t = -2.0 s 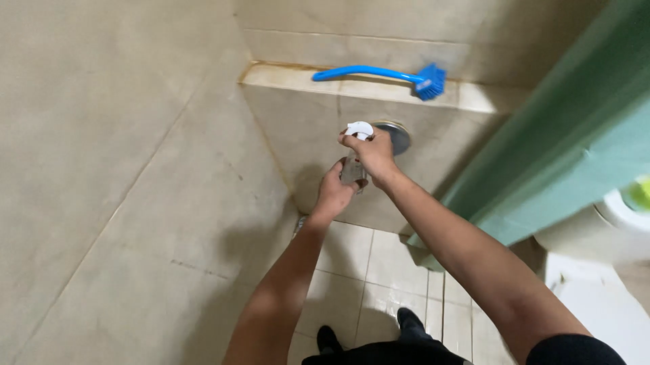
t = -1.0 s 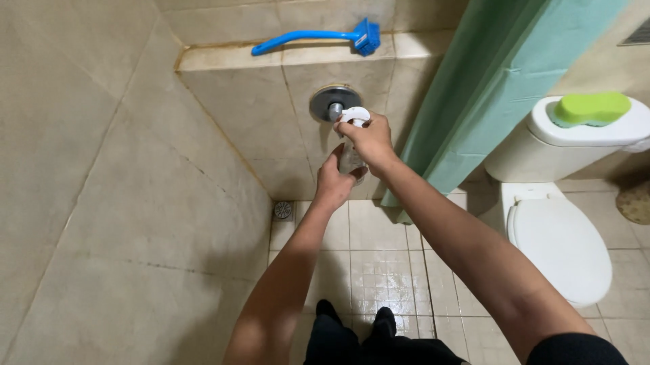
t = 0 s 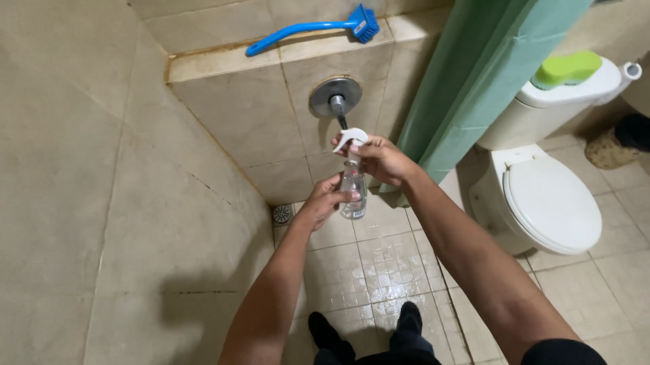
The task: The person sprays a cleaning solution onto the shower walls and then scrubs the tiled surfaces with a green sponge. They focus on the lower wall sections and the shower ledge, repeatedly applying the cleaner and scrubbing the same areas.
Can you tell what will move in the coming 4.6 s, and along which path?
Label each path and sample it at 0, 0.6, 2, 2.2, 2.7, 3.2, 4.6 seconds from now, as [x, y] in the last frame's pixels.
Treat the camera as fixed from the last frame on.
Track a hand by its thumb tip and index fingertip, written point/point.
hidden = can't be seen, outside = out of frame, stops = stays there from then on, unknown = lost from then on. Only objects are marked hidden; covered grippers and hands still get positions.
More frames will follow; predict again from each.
clear spray bottle with white trigger: [352, 177] [355, 195] [359, 200] [361, 206] [357, 206] [361, 203] [388, 198]
left hand: [357, 196]/[358, 177] [358, 209]/[369, 200] [361, 216]/[365, 203] [362, 222]/[369, 208] [361, 220]/[363, 204] [365, 217]/[367, 199] [391, 214]/[392, 201]
right hand: [353, 146]/[338, 138] [344, 158]/[331, 156] [363, 184]/[357, 172] [364, 193]/[359, 179] [356, 203]/[356, 182] [358, 201]/[359, 185] [382, 190]/[386, 178]

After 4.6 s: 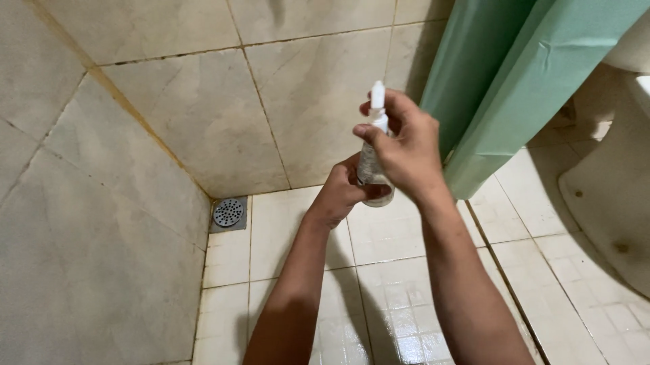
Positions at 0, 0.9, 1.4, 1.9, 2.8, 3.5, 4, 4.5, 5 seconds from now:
clear spray bottle with white trigger: [375, 152] [313, 146] [295, 160] [301, 172] [320, 170] [334, 166] [362, 162] [379, 166] [369, 173]
left hand: [384, 192]/[385, 164] [339, 179]/[334, 152] [324, 186]/[318, 155] [319, 203]/[322, 182] [332, 203]/[337, 178] [346, 197]/[347, 176] [373, 194]/[370, 177] [388, 199]/[384, 183] [380, 205]/[377, 187]
right hand: [358, 128]/[367, 98] [288, 144]/[283, 93] [269, 152]/[261, 116] [276, 159]/[270, 130] [307, 149]/[301, 124] [322, 146]/[323, 117] [355, 138]/[354, 119] [372, 141]/[376, 117] [356, 157]/[356, 126]

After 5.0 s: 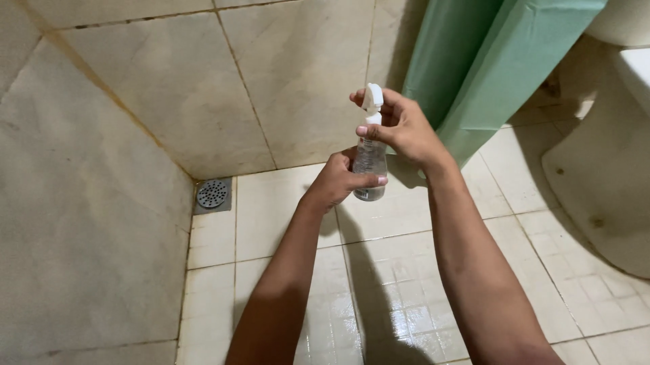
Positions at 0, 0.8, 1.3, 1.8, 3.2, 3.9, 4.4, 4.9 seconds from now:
clear spray bottle with white trigger: [371, 148] [318, 155] [286, 149] [285, 152] [317, 163] [338, 168] [357, 161] [379, 162]
left hand: [383, 181]/[378, 162] [336, 183]/[333, 166] [304, 176]/[304, 156] [303, 179]/[306, 157] [334, 186]/[336, 169] [352, 190]/[356, 175] [369, 185]/[374, 169] [389, 186]/[393, 172]
right hand: [358, 131]/[357, 97] [296, 133]/[286, 112] [266, 123]/[259, 104] [270, 126]/[263, 118] [303, 139]/[297, 129] [325, 141]/[320, 133] [346, 134]/[342, 119] [371, 135]/[366, 119]

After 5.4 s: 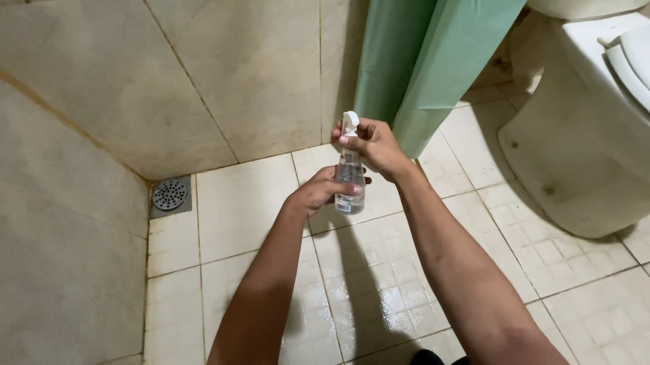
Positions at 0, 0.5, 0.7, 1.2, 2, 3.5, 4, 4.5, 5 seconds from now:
clear spray bottle with white trigger: [349, 167] [343, 174] [333, 176] [313, 175] [279, 184] [265, 153] [265, 82] outside hidden
left hand: [360, 190]/[364, 174] [352, 195]/[357, 185] [344, 195]/[348, 186] [328, 195]/[329, 184] [296, 203]/[297, 195] [284, 180]/[288, 161] [290, 119]/[295, 105] outside unknown
right hand: [341, 138]/[337, 129] [334, 143]/[329, 136] [324, 147]/[318, 140] [300, 147]/[293, 143] [261, 159]/[256, 156] [250, 130]/[236, 105] [238, 30]/[223, 7] unknown

